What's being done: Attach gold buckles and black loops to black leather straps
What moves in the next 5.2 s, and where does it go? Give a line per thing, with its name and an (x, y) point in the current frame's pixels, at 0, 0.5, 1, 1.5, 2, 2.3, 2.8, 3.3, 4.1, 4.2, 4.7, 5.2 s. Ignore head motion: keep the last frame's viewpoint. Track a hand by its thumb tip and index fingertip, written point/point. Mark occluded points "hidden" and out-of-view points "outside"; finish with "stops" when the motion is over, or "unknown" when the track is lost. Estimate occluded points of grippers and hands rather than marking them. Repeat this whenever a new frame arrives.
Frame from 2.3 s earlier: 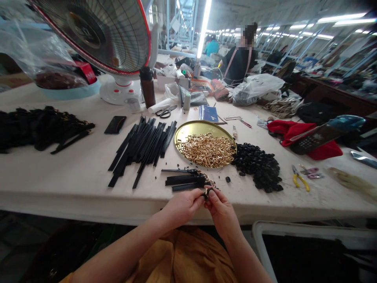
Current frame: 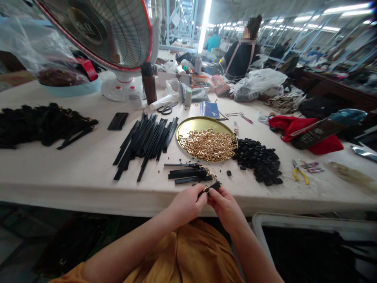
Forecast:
black leather strap: (210, 189) (211, 190) (211, 191) (210, 191) (210, 192) (210, 191) (211, 194) (209, 187) (208, 176) (207, 182) (205, 191) (204, 193)
gold buckle: (206, 189) (207, 193) (205, 196) (205, 197) (205, 196) (205, 198) (205, 199) (202, 187) (203, 190) (203, 190) (204, 192) (206, 193)
left hand: (208, 194)/(206, 201) (206, 192)/(204, 199) (204, 192)/(203, 199) (203, 192)/(202, 199) (204, 194)/(202, 198) (207, 195)/(202, 198) (203, 195)/(201, 201) (205, 189)/(199, 192) (209, 179)/(209, 184) (208, 183)/(209, 187) (204, 195)/(207, 189) (204, 194)/(202, 186)
right hand: (211, 189)/(209, 188) (211, 189)/(209, 192) (211, 191)/(208, 194) (209, 191)/(207, 194) (209, 191)/(207, 194) (211, 191)/(208, 194) (208, 196)/(205, 193) (207, 189)/(205, 189) (222, 173)/(220, 174) (220, 177)/(218, 179) (212, 191)/(210, 188) (209, 189)/(204, 190)

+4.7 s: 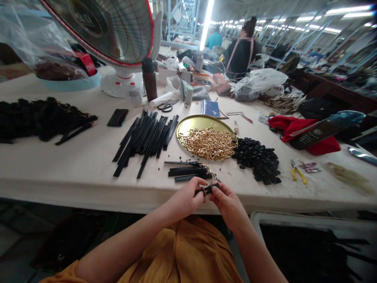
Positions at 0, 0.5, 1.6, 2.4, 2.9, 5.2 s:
black leather strap: (206, 189) (204, 191) (201, 200) (201, 200) (200, 202) hidden
gold buckle: (204, 190) (206, 191) (214, 200) (217, 200) (213, 200) hidden
left hand: (204, 193)/(208, 187) (204, 191)/(202, 184) (201, 204)/(204, 205) (203, 205)/(206, 195) (202, 206)/(200, 212) (126, 137)/(124, 138)
right hand: (213, 189)/(211, 186) (209, 187)/(204, 188) (209, 198)/(210, 195) (209, 197)/(208, 198) (209, 199)/(206, 198) unknown

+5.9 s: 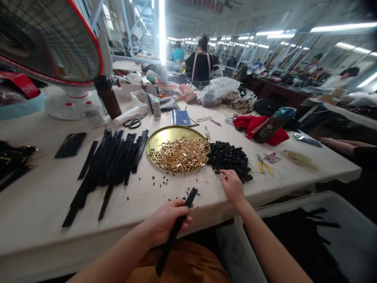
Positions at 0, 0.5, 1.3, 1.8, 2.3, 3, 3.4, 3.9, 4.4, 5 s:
black leather strap: (177, 228) (182, 220) (175, 228) (176, 210) (161, 202) (160, 199) (158, 207) (165, 211) (166, 212) (173, 209)
small black loop: (218, 172) (205, 184) (191, 196) (182, 204) hidden hidden hidden hidden hidden hidden
gold buckle: hidden hidden hidden hidden (195, 163) (182, 180) (176, 193) (176, 201) (173, 207) hidden
left hand: (192, 209)/(193, 208) (193, 203)/(198, 197) (186, 213)/(189, 220) (181, 210)/(184, 202) (168, 188)/(169, 196) (173, 185)/(173, 187) (169, 195)/(171, 197) (175, 204)/(175, 208) (176, 206)/(172, 213) (179, 209)/(178, 206)
right hand: (223, 175)/(220, 172) (205, 182)/(208, 186) (193, 194)/(193, 189) (184, 200)/(188, 186) (194, 166)/(193, 163) (183, 174)/(182, 176) (178, 191)/(178, 192) (175, 201)/(176, 199) (177, 203)/(179, 206) (190, 199)/(185, 208)

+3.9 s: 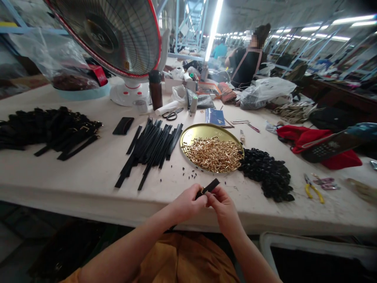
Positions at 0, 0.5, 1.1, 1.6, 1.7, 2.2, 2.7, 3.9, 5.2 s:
black leather strap: (196, 199) (196, 200) (205, 199) (202, 187) (204, 184) (206, 190) (204, 202) (197, 213) (197, 181)
gold buckle: (207, 193) (203, 199) hidden hidden hidden hidden (207, 201) (220, 198) (215, 182)
small black loop: hidden hidden hidden (245, 163) (243, 161) (214, 187) (214, 201) (211, 204) hidden
left hand: (206, 196)/(205, 200) (206, 198)/(201, 203) (210, 201)/(207, 198) (210, 188)/(205, 196) (211, 183)/(207, 192) (211, 193)/(211, 196) (209, 204)/(207, 193) (209, 207)/(208, 208) (173, 149)/(170, 146)
right hand: (207, 193)/(207, 192) (208, 196)/(208, 199) (223, 195)/(215, 202) (245, 163)/(244, 164) (242, 162)/(241, 164) (216, 187)/(215, 185) (224, 191)/(214, 198) (215, 198)/(215, 196) (214, 180)/(215, 178)

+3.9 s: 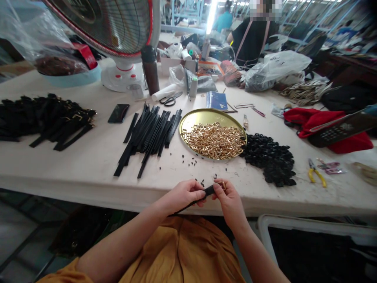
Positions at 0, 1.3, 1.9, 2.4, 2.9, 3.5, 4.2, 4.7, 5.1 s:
black leather strap: (196, 200) (196, 168) stops
gold buckle: (220, 185) (215, 169) stops
black leather strap: hidden (167, 129) (179, 125) (184, 174) (197, 197) (208, 181) (208, 193) (197, 170) (197, 170)
small black loop: hidden hidden hidden (250, 150) (237, 156) (217, 175) (214, 189) hidden hidden
left hand: (208, 193)/(207, 195) (171, 136)/(168, 134) (172, 133)/(166, 131) (199, 153)/(196, 157) (211, 176)/(217, 168) (212, 181)/(212, 185) (208, 196)/(212, 192) (198, 168)/(200, 174) (207, 164)/(204, 170)
right hand: (214, 185)/(214, 183) (214, 167)/(215, 165) (227, 166)/(223, 163) (253, 150)/(253, 151) (238, 158)/(240, 158) (222, 173)/(220, 174) (216, 188)/(214, 186) (240, 147)/(238, 146) (240, 142)/(239, 143)

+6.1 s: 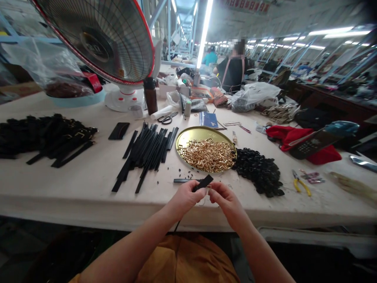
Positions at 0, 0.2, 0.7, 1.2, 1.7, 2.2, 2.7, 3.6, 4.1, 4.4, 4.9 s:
black leather strap: (194, 191) (195, 190) (196, 192) (196, 198) (182, 208) (175, 198) (204, 199) (203, 200) (208, 196) (208, 200) (209, 197)
gold buckle: (209, 188) (208, 193) (210, 188) (210, 192) (208, 198) (204, 200) (207, 196) (201, 198) (201, 197) (202, 197) (203, 193)
left hand: (206, 190)/(204, 193) (204, 193)/(203, 195) (200, 192)/(199, 198) (197, 198)/(198, 205) (198, 204)/(198, 209) (193, 201)/(193, 203) (206, 200)/(207, 208) (204, 203)/(203, 206) (206, 202)/(202, 209) (207, 204)/(204, 212) (211, 198)/(203, 204)
right hand: (209, 191)/(207, 188) (209, 196)/(210, 202) (212, 192)/(211, 185) (214, 193)/(212, 192) (209, 196)/(210, 193) (205, 196)/(205, 195) (210, 194)/(206, 191) (209, 192)/(209, 201) (208, 198)/(210, 204) (209, 202)/(212, 205) (210, 197)/(211, 199)

